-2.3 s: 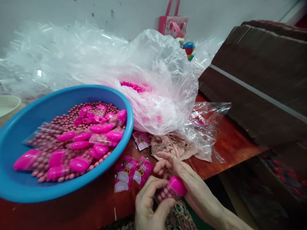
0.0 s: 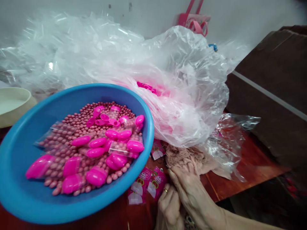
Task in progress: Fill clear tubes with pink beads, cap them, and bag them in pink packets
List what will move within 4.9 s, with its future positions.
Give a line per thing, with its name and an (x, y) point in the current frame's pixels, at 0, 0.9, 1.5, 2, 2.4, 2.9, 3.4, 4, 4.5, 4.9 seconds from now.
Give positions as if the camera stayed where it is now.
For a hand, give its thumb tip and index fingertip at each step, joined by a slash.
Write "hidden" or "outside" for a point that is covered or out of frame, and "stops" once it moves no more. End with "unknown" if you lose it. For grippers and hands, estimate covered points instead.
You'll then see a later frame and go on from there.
capped tube of pink beads: hidden (173, 200) hidden hidden hidden (126, 110) stops
clear tube of pink beads: hidden hidden hidden hidden hidden (49, 131) (50, 123) (95, 185) (162, 205) (168, 196)
pink flip-top cap: hidden hidden hidden hidden hidden (91, 120) (94, 114) (119, 162) (191, 171) (192, 189)
left hand: (182, 199)/(190, 190) (182, 205)/(176, 200) unknown
right hand: (172, 173)/(171, 183) (180, 211)/(169, 186) unknown

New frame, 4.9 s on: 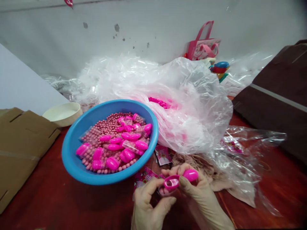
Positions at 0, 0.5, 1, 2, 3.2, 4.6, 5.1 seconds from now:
clear tube of pink beads: (166, 192) (175, 202) (179, 202) hidden hidden (195, 219) (195, 216)
pink flip-top cap: (180, 180) (190, 193) (192, 195) (196, 204) (202, 215) (201, 208) (190, 193)
left hand: (173, 196)/(170, 187) (187, 199)/(186, 195) (183, 203)/(188, 196) (191, 200)/(191, 210) (187, 209)/(195, 208) (193, 221)/(200, 211) (199, 208)/(200, 195)
right hand: (179, 179)/(181, 178) (184, 189)/(189, 192) (192, 200)/(192, 193) (194, 205)/(189, 199) (198, 216)/(195, 211) (211, 189)/(200, 175) (191, 173)/(185, 178)

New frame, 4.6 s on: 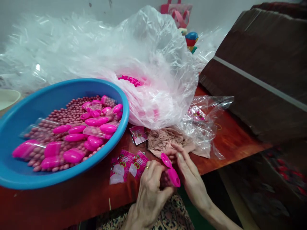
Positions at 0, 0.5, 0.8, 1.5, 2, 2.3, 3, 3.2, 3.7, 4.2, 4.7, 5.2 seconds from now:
clear tube of pink beads: (166, 180) (166, 178) (166, 177) (166, 175) (162, 182) (162, 180) (158, 175) (157, 174) (155, 171) (157, 178) (151, 172) (150, 170)
pink flip-top cap: (171, 171) (162, 161) (161, 162) (169, 165) (169, 171) (171, 181) (166, 170) (165, 168) (162, 162) (157, 162) (162, 160) (171, 155)
left hand: (165, 182)/(170, 174) (170, 170)/(170, 161) (170, 170)/(168, 161) (181, 185)/(171, 176) (180, 195)/(170, 187) (175, 188)/(175, 183) (162, 187)/(162, 170) (161, 183)/(163, 171) (165, 173)/(165, 174) (154, 168)/(158, 172) (157, 172)/(162, 173) (151, 168)/(155, 163)
right hand: (177, 153)/(170, 144) (162, 144)/(158, 150) (160, 147)/(157, 152) (162, 141)/(160, 149) (159, 140)/(149, 153) (151, 143)/(144, 158) (148, 154)/(147, 161) (147, 150)/(149, 163) (156, 136)/(156, 152) (162, 168)/(156, 159) (154, 166)/(154, 167) (168, 151)/(167, 150)

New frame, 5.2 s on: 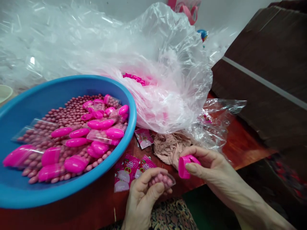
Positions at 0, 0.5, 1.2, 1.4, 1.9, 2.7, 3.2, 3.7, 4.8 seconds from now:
pink flip-top cap: (187, 166) (180, 174) (167, 176) (168, 177) (177, 174) hidden hidden (173, 176) hidden
left hand: (164, 180)/(166, 173) (164, 181)/(167, 170) (164, 178)/(165, 171) (168, 179)/(168, 173) (176, 178)/(181, 176) (180, 180)/(190, 186) (173, 176)/(175, 172) (175, 177)/(179, 171) (166, 180)/(174, 180)
right hand: (184, 162)/(181, 159) (168, 164)/(170, 173) (166, 180)/(164, 181) (197, 193)/(174, 185) (185, 180)/(176, 176) (165, 165)/(159, 166) (159, 164)/(158, 174) unknown

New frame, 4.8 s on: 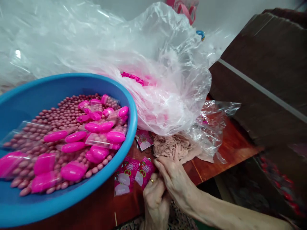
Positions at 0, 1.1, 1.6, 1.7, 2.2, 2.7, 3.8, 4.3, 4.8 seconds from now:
clear tube of pink beads: hidden (165, 194) (144, 161) (140, 155) (122, 128) (110, 113) hidden (119, 125) (119, 125)
pink flip-top cap: hidden (164, 174) (142, 144) (138, 138) (120, 113) hidden hidden hidden (115, 119)
clear tube of pink beads: (35, 128) (35, 128) hidden hidden hidden hidden outside (22, 181) hidden
pink flip-top cap: (89, 117) (89, 117) (89, 117) (89, 117) (89, 117) (89, 117) (81, 116) (66, 110) (159, 143)
left hand: (167, 181)/(175, 181) (167, 178)/(158, 161) unknown
right hand: (156, 161)/(158, 171) (165, 149)/(150, 159) unknown

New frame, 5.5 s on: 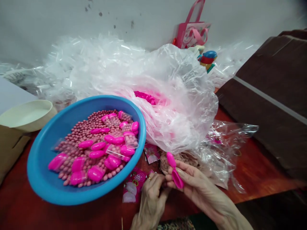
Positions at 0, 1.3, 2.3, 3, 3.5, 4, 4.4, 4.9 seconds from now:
clear tube of pink beads: hidden (169, 186) (171, 191) (171, 193) (173, 196) (175, 199) hidden hidden
pink flip-top cap: (175, 171) (190, 173) (182, 180) (179, 188) (176, 194) (186, 202) (185, 201) (183, 200)
left hand: (168, 184)/(171, 185) (176, 193)/(177, 184) (169, 194)/(168, 180) (172, 188)/(178, 188) (170, 191)/(178, 199) (178, 202)/(186, 200) (180, 204)/(188, 204) (181, 204)/(189, 207)
right hand: (177, 170)/(169, 161) (185, 165)/(188, 173) (175, 168)/(184, 182) (173, 186)/(172, 178) (178, 200)/(171, 189) (195, 221)/(185, 189) (206, 217)/(184, 192) (199, 210)/(182, 180)

